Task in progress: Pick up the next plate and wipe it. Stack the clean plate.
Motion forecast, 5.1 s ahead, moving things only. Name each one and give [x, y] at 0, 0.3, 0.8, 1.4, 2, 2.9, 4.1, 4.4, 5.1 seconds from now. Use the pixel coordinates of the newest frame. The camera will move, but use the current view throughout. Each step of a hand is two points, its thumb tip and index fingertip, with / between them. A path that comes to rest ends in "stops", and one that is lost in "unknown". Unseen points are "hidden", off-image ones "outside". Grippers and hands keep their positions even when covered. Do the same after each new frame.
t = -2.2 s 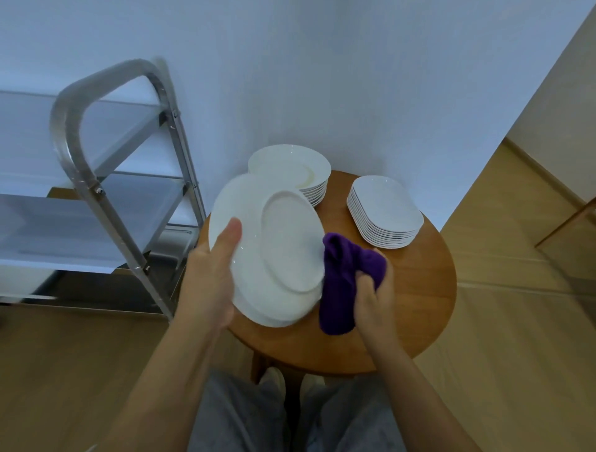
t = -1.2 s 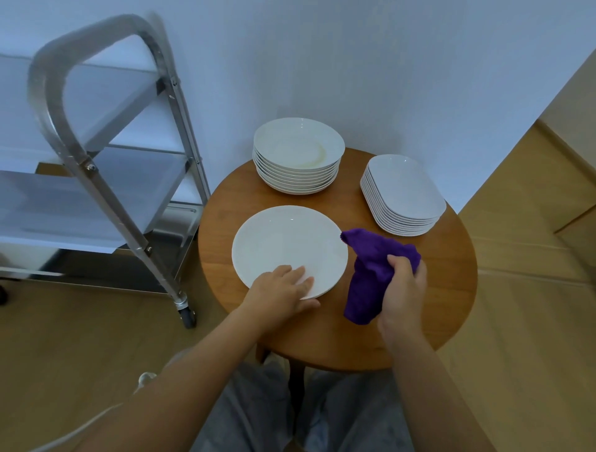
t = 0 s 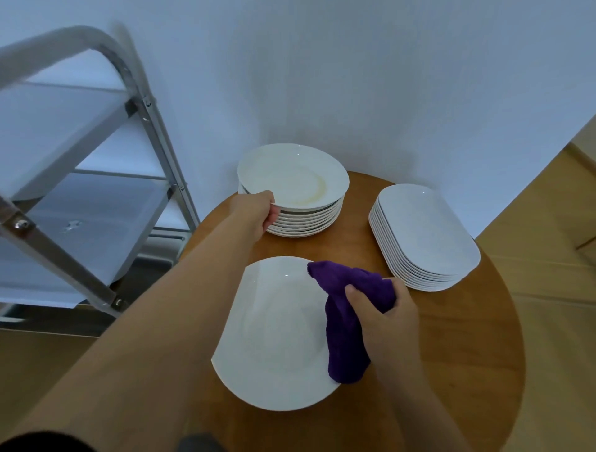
purple cloth: [349, 312] [352, 297] [362, 298] [389, 435] outside outside outside outside outside
round white plate: [293, 176] [292, 179] [289, 191] [331, 338] outside outside outside outside outside
left hand: [271, 201]/[271, 203] [260, 199]/[263, 204] [260, 213]/[262, 213] [251, 359]/[254, 401] outside/[238, 449] outside outside outside/[247, 448] outside/[247, 437]
right hand: [344, 287]/[362, 283] [355, 266]/[374, 266] [373, 266]/[395, 260] [396, 373]/[419, 341] outside outside/[241, 410] unknown

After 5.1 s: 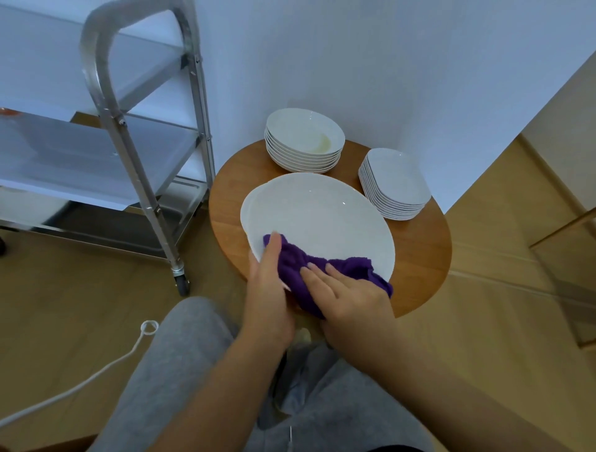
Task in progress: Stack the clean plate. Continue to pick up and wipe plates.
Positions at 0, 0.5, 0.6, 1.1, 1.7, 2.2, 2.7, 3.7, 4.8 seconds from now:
purple cloth: [321, 273] [333, 303] [336, 301] [322, 317] [321, 292] [365, 277] [392, 280] [386, 218] [397, 246]
round white plate: [320, 239] [315, 266] [311, 286] [328, 329] [313, 269] [330, 217] [325, 230] [321, 210] [348, 228]
left hand: [279, 229]/[276, 235] [250, 222]/[266, 225] [257, 225]/[273, 229] [294, 250]/[315, 266] [259, 222]/[272, 225] [288, 173]/[291, 181] [293, 231]/[281, 207] [301, 221]/[286, 173] [297, 192]/[307, 177]
right hand: [311, 308]/[306, 275] [346, 339]/[312, 312] [357, 351]/[324, 310] [321, 357]/[280, 328] [280, 338]/[312, 258] [323, 275]/[351, 244] [405, 235]/[393, 230] [370, 224]/[385, 160] [400, 225]/[413, 214]

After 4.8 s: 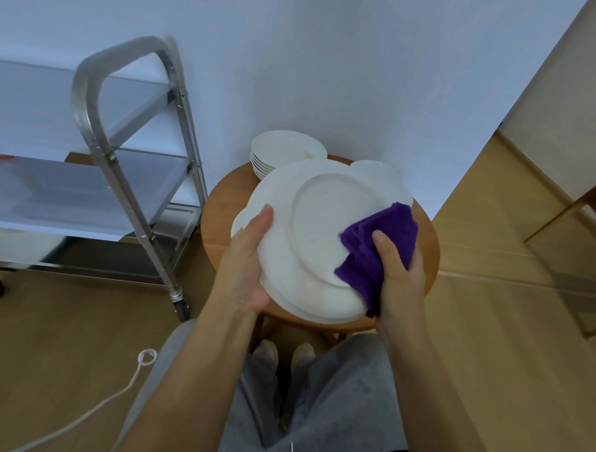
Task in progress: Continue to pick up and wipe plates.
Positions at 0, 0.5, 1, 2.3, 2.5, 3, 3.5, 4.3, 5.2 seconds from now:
purple cloth: [375, 252] [353, 268] [308, 224] [343, 277] [345, 278] [339, 251] [342, 239] [323, 204] [320, 203]
round white plate: [326, 239] [321, 233] [293, 231] [306, 238] [295, 235] [277, 224] [279, 230] [270, 224] [270, 224]
left hand: [273, 210]/[284, 195] [314, 229]/[297, 233] [274, 226]/[282, 221] [319, 281]/[307, 248] [254, 240]/[235, 231] [233, 231]/[238, 238] [241, 241]/[226, 227] [268, 168]/[270, 179] [264, 162]/[266, 163]
right hand: [373, 231]/[389, 220] [359, 243]/[372, 234] [286, 231]/[290, 192] [332, 246]/[340, 241] [331, 252]/[340, 243] [334, 231]/[346, 221] [339, 226]/[358, 214] [318, 194]/[328, 184] [317, 188]/[327, 184]

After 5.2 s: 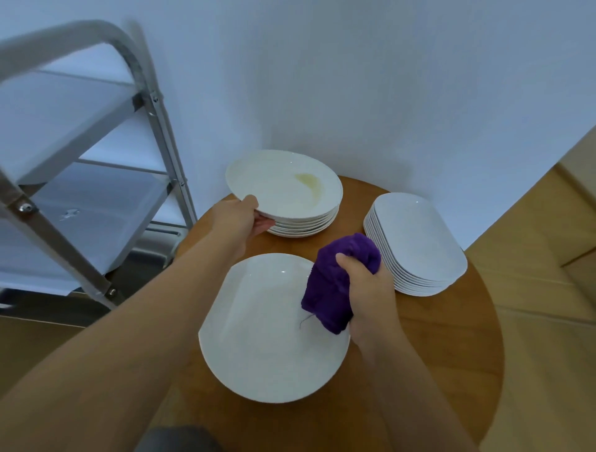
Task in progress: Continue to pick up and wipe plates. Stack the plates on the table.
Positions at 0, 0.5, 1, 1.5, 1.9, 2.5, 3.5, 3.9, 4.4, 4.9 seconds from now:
purple cloth: [335, 280] [390, 383] outside outside outside outside [362, 435] outside outside [381, 450]
round white plate: [284, 185] [328, 288] outside outside outside outside outside outside [313, 451] [331, 397]
left hand: [255, 205]/[258, 209] [290, 325]/[290, 362] [223, 444]/[234, 445] outside outside/[273, 441] outside/[216, 417] outside outside/[183, 422] [227, 395]/[235, 371] [256, 421]/[244, 395]
right hand: [332, 254]/[348, 250] [381, 340]/[392, 316] outside outside/[404, 401] outside/[244, 391] outside [306, 448]/[348, 388] [366, 433]/[387, 401] [399, 426]/[434, 415] [362, 424]/[388, 412]

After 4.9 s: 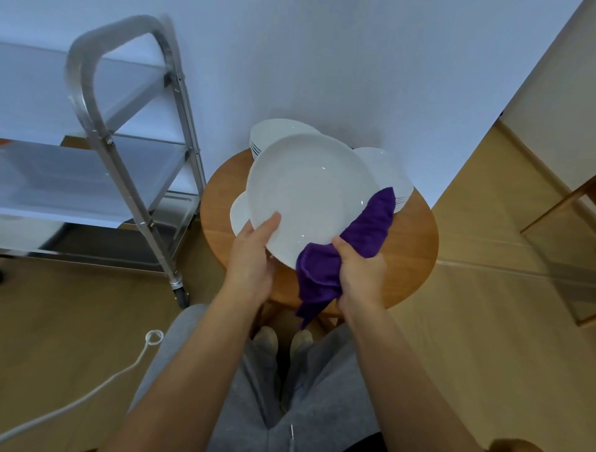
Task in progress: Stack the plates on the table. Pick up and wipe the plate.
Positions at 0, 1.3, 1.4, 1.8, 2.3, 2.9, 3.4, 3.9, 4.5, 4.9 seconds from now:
purple cloth: [343, 252] [375, 278] [378, 281] [427, 212] [338, 174] [341, 201] [358, 187] [334, 254] [379, 207] [272, 237]
round white plate: [314, 202] [324, 201] [319, 201] [300, 203] [302, 203] [300, 192] [319, 173] [320, 200] [295, 232] [306, 222]
left hand: [278, 212]/[271, 207] [283, 180]/[278, 173] [273, 169]/[274, 170] [268, 164]/[263, 174] [287, 186]/[278, 191] [272, 183]/[261, 187] [321, 185]/[300, 185] [338, 245]/[303, 235] [240, 209]/[247, 204] [250, 200]/[262, 197]

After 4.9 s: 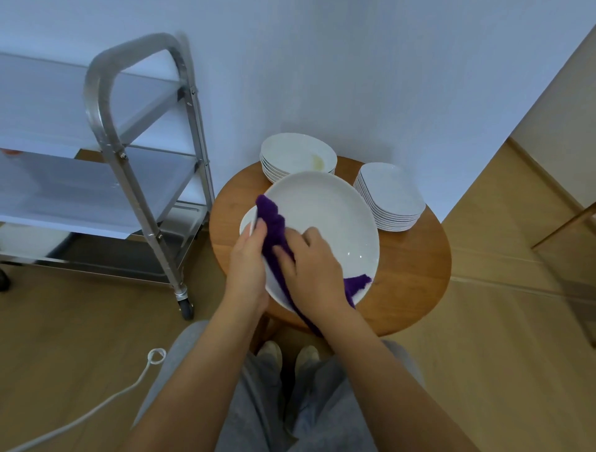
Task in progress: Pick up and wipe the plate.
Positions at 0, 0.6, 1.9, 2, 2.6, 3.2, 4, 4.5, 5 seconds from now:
purple cloth: [284, 256] [364, 257] [337, 212] [335, 208] [341, 206] [348, 202] [374, 283] [370, 253] [327, 264]
round white plate: [319, 242] [282, 234] [292, 237] stops
round white plate: [298, 154] [298, 154] [298, 154] [298, 154] [316, 85] [331, 76] [320, 216] [330, 263] hidden
left hand: [263, 219]/[275, 216] [236, 216]/[237, 216] [277, 174]/[278, 185] [284, 167]/[285, 182] [274, 165]/[275, 167] [284, 176]/[286, 178] [261, 219]/[267, 215] [274, 235]/[279, 230] unknown
right hand: [278, 239]/[280, 228] [365, 229]/[365, 235] [336, 188]/[334, 192] [333, 183]/[331, 190] [345, 181]/[339, 187] [355, 159]/[353, 176] [368, 248]/[370, 239] [345, 255]/[366, 229] [278, 272]/[274, 242]

